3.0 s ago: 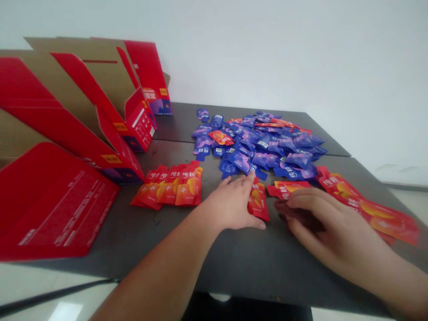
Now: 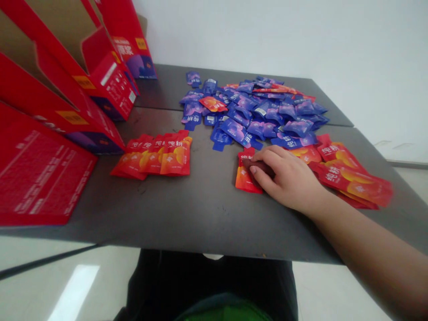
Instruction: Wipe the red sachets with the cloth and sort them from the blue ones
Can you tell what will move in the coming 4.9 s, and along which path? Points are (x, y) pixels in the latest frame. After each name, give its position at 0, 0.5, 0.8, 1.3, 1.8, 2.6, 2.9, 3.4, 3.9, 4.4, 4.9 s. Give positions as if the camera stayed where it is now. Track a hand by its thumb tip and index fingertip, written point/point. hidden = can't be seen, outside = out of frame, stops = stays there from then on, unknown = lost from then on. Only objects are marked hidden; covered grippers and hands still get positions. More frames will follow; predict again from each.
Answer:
brown cloth: (259, 167) (260, 167) (262, 169) (265, 170) (252, 172) (256, 177) (254, 161) (258, 164) (256, 154) (265, 156) (257, 142)
red sachet: (246, 173) (246, 173) (246, 173) (247, 175) (244, 171) (247, 161) (249, 178) (246, 174) (253, 175) (251, 174) (253, 172)
right hand: (254, 168)/(251, 164) (253, 169)/(251, 164) (254, 169)/(251, 165) (264, 181)/(264, 163) (251, 178)/(248, 177) (252, 183)/(246, 181) (249, 164)/(243, 162) (256, 167)/(248, 156) (250, 156)/(247, 151) (257, 163)/(253, 150) (253, 148)/(251, 141)

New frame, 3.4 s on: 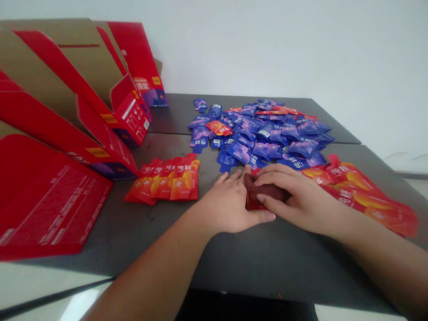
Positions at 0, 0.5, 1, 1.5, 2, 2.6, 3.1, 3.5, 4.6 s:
brown cloth: (265, 191) (262, 177) (272, 183) (263, 165) (297, 159) (260, 205) (265, 174) (270, 173) (267, 170)
red sachet: (254, 198) (260, 199) (258, 197) (260, 194) (260, 171) (260, 177) (256, 195) (263, 202) (264, 203)
left hand: (274, 220)/(262, 172) (273, 219)/(250, 164) (263, 205)/(242, 166) (263, 207)/(242, 166) (253, 197)/(259, 182) (267, 225)/(256, 171) (272, 227)/(250, 167) (260, 194)/(257, 170) (280, 244)/(266, 182)
right hand: (263, 194)/(255, 183) (257, 179)/(253, 175) (264, 190)/(260, 177) (259, 171)/(257, 164) (286, 158)/(293, 143) (260, 207)/(255, 200) (261, 179)/(259, 177) (265, 178)/(262, 174) (265, 175)/(263, 170)

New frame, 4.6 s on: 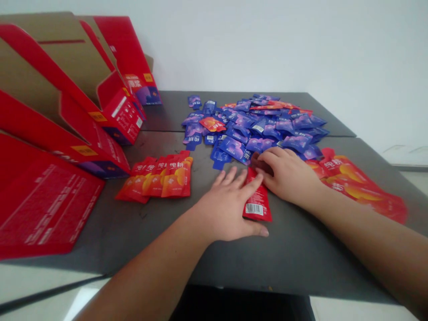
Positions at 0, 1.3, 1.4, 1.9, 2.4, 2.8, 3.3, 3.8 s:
brown cloth: (261, 165) (263, 165) (263, 164) (263, 165) (263, 167) (259, 173) (260, 172) (240, 243)
red sachet: (257, 198) (190, 178) (189, 176) (179, 175) (184, 169) (156, 175) stops
red sachet: (213, 124) (213, 124) (213, 124) (213, 124) (213, 124) (219, 127) (218, 122) (253, 156)
left hand: (272, 238)/(259, 177) (200, 183)/(183, 162) (198, 184)/(181, 162) (190, 184)/(169, 166) (179, 176)/(172, 150) (218, 135)/(222, 120) (223, 120)/(217, 124) (255, 160)/(249, 150)
right hand: (258, 170)/(257, 166) (260, 171)/(259, 161) (260, 171)/(260, 161) (260, 171)/(260, 161) (260, 171)/(259, 162) (260, 177)/(255, 168) (258, 177)/(254, 168) (256, 270)/(240, 252)

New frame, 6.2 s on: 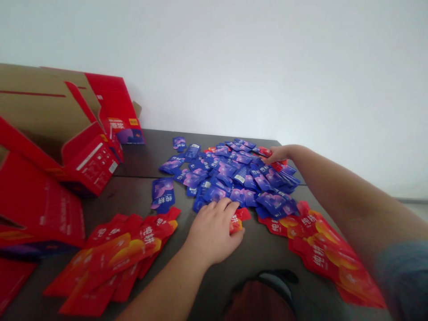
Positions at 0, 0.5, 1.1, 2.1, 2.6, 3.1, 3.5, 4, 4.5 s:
bunch of red sachets: (274, 160) (269, 161) (277, 157) (267, 153) (303, 163) (304, 224) (296, 223) stops
left hand: (241, 228)/(239, 204) (242, 228)/(239, 204) (241, 228)/(238, 205) (239, 227)/(238, 203) (239, 226)/(237, 200) (239, 227)/(237, 201) (253, 244)/(243, 207) (252, 238)/(241, 207) (251, 231)/(241, 207)
right hand: (263, 165)/(268, 156) (259, 158)/(263, 156) (273, 165)/(270, 161) (255, 153)/(262, 149) (292, 173)/(295, 163) (300, 241)/(294, 200) (279, 229)/(272, 196) (221, 157)/(224, 146) unknown

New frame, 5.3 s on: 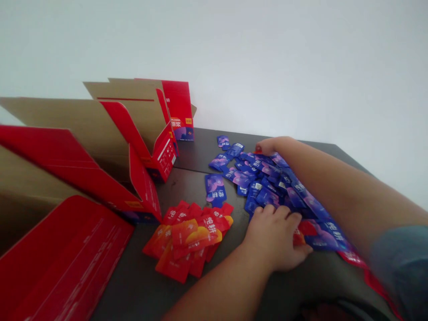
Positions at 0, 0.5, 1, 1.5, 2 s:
red sachet: (302, 234) (301, 234) (298, 234) (296, 230) (273, 208)
pile of blue sachets: (278, 185) (278, 185) (278, 185) (284, 181) (271, 166)
left hand: (321, 249)/(300, 218) (315, 249)/(300, 216) (310, 248)/(299, 217) (305, 242)/(295, 212) (279, 217)/(268, 193)

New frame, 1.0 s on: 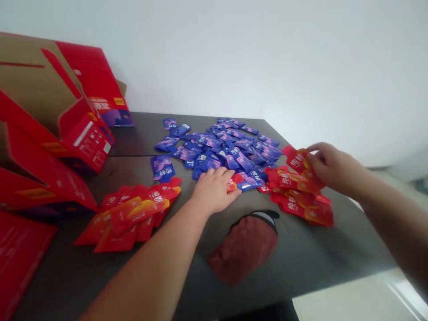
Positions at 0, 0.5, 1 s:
red sachet: (233, 184) (231, 181) (215, 171)
pile of blue sachets: (224, 149) (224, 149) (216, 141)
left hand: (240, 190)/(233, 172) (236, 188)/(230, 170) (219, 176)/(209, 160)

